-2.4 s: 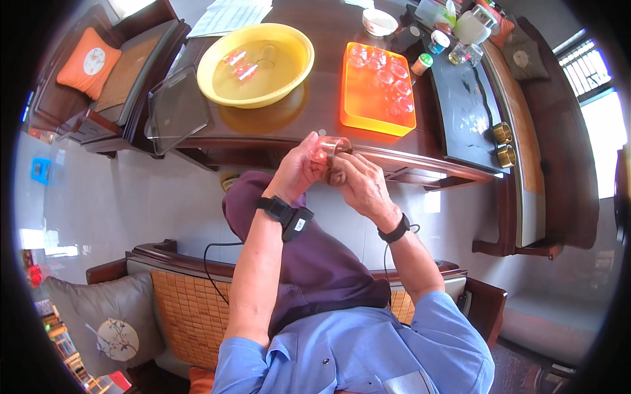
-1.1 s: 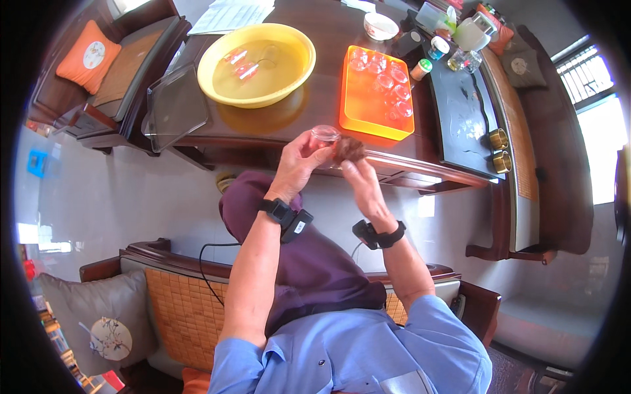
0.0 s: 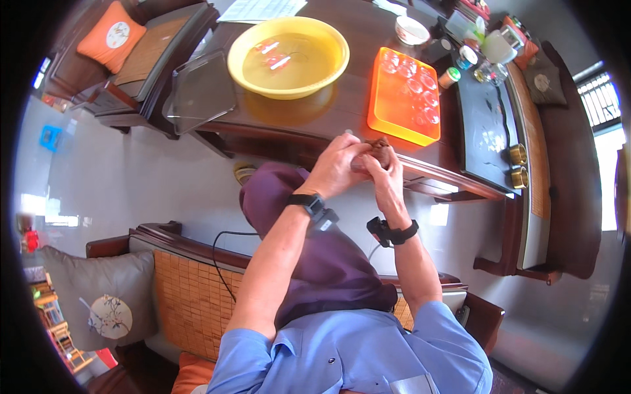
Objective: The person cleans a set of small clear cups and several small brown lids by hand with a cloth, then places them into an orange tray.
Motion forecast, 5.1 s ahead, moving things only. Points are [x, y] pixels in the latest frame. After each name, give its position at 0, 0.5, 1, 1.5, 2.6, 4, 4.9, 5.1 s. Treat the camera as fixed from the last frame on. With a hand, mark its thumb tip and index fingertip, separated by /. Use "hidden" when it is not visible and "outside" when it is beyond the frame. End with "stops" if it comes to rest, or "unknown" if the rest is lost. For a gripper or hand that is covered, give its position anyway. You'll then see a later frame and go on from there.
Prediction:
small clear cup with red base: [363, 158] [370, 152] [362, 170] [358, 141] [345, 141] [351, 144] [368, 166] [358, 171]
brown cloth: [380, 153] [395, 148] [357, 150] [380, 142] [363, 145] [377, 145] [382, 152] [378, 163]
left hand: [368, 172]/[370, 147] [368, 166]/[369, 155] [362, 175]/[364, 168] [357, 150]/[357, 145] [333, 133]/[345, 133] [335, 131]/[350, 131] [365, 161]/[369, 165] [363, 164]/[365, 169]
right hand: [368, 155]/[367, 149] [386, 146]/[378, 145] [362, 146]/[363, 151] [374, 144]/[365, 136] [365, 140]/[357, 124] [368, 141]/[366, 125] [385, 135]/[384, 130] [358, 150]/[354, 143]

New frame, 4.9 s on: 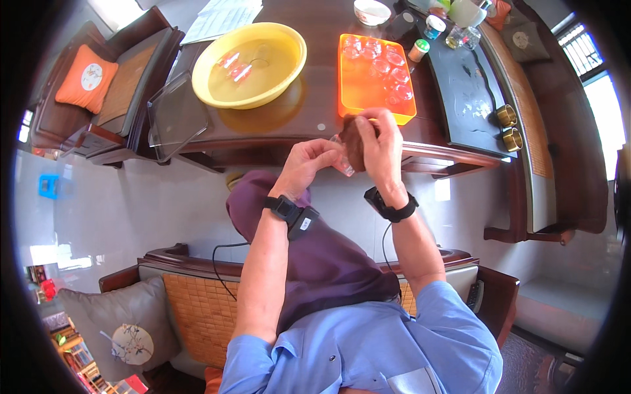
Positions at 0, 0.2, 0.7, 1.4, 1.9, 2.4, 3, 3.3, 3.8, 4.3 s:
small clear cup with red base: [341, 158] [333, 164] [338, 160] [334, 165] [341, 148] [332, 152] [337, 148] [337, 152] [330, 150] [325, 144]
brown cloth: [354, 141] [352, 152] [348, 177] [347, 143] [355, 145] [354, 145] [359, 153] [358, 151] [357, 146] [382, 145]
left hand: [337, 153]/[343, 156] [337, 157]/[340, 161] [334, 151]/[340, 153] [327, 153]/[330, 141] [334, 144]/[346, 144] [324, 139]/[342, 145] [345, 148]/[340, 127] [341, 146]/[342, 133] [321, 134]/[340, 136] [306, 131]/[327, 131]
right hand: [352, 123]/[352, 118] [329, 143]/[326, 137] [343, 144]/[338, 159] [340, 147]/[335, 129] [363, 132]/[358, 125] [349, 152]/[353, 123] [359, 139]/[362, 127] [361, 139]/[359, 133] [357, 149]/[359, 136] [374, 144]/[380, 133]

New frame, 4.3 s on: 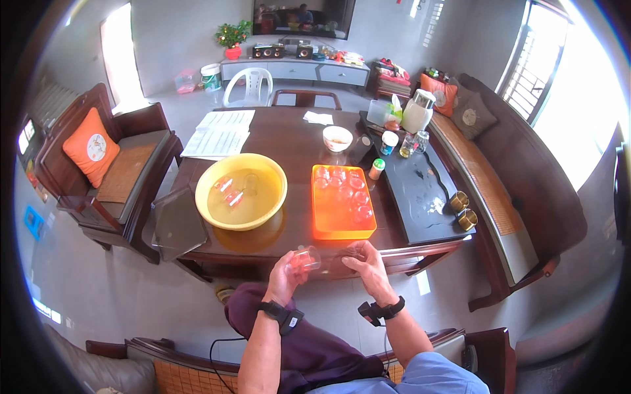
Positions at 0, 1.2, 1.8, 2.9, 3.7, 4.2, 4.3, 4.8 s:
small clear cup with red base: [305, 261] [292, 261] [292, 262] [302, 259] [277, 248] [279, 249] [278, 248] [298, 251]
brown cloth: [350, 257] [317, 273] [329, 258] [329, 255] [337, 248] [352, 244] [346, 219] [334, 225]
left hand: [289, 251]/[306, 250] [279, 245]/[294, 252] [281, 248]/[295, 255] [309, 257]/[305, 246] [258, 243]/[274, 241] [262, 243]/[277, 241] [261, 243]/[275, 240] [280, 245]/[294, 242]
right hand: [343, 257]/[348, 248] [326, 280]/[319, 268] [322, 263]/[323, 254] [334, 260]/[328, 246] [340, 250]/[340, 238] [349, 233]/[353, 226] [355, 217]/[361, 211] [314, 262]/[311, 249]

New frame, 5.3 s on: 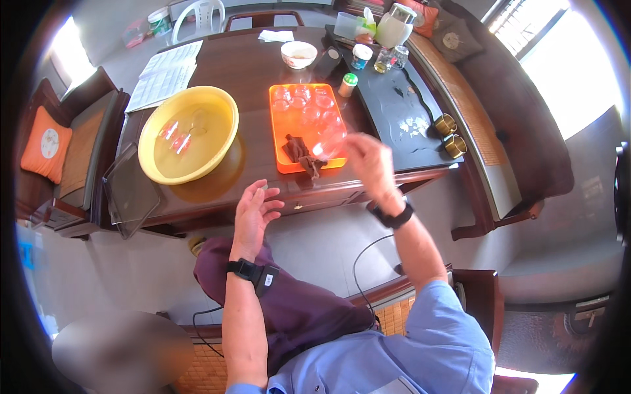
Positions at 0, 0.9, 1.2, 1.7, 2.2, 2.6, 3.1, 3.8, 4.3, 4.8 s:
small clear cup with red base: [328, 148] [417, 110] stops
small clear cup with red base: [332, 138] [332, 138] [332, 138] [327, 134] [196, 147] [199, 158] [194, 151] [189, 166] stops
left hand: [258, 188]/[267, 183] [282, 175]/[286, 175] [287, 174]/[292, 172] [279, 179]/[283, 177] [268, 182]/[272, 181] [273, 179]/[278, 179] stops
right hand: [347, 146]/[344, 142] [388, 106]/[389, 101] [339, 135]/[339, 123] [330, 132]/[336, 116] [203, 138]/[217, 123] [213, 140]/[215, 141] [210, 144]/[196, 144] [191, 137]/[178, 137] [198, 136]/[198, 139] [183, 130]/[178, 127]

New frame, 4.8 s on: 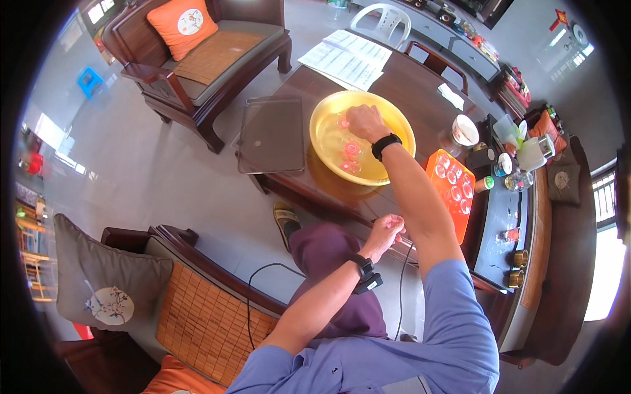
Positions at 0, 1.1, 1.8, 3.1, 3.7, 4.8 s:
small clear cup with red base: [344, 121] [368, 132] [388, 122] [446, 211] [442, 208] [411, 230]
right hand: [353, 123]/[347, 116] [368, 124]/[375, 127] [398, 125]/[398, 127] [448, 211]/[451, 209] [441, 212]/[442, 210] [441, 231]/[442, 218]

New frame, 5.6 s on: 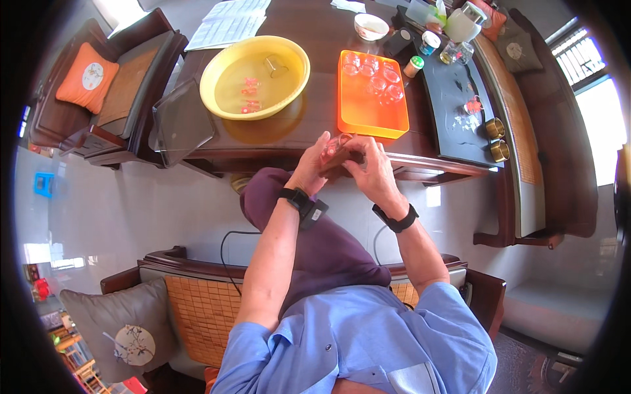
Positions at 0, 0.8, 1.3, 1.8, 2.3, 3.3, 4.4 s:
brown cloth: [340, 159] [372, 165] [360, 166] [352, 161] [356, 154] [345, 173] [360, 180]
small clear cup with red base: [335, 148] [363, 162] [341, 166] [337, 178] [321, 165] [327, 165] [348, 167]
left hand: [325, 132]/[347, 138] [358, 146]/[372, 148] [349, 176]/[350, 151] [324, 155]/[343, 157] [315, 142]/[336, 149] [319, 143]/[336, 151] [342, 162]/[348, 149]
right hand: [348, 162]/[352, 150] [378, 171]/[385, 168] [369, 160]/[376, 159] [360, 159]/[361, 151] [363, 179]/[359, 157] [349, 197]/[342, 172] [354, 187]/[344, 164]

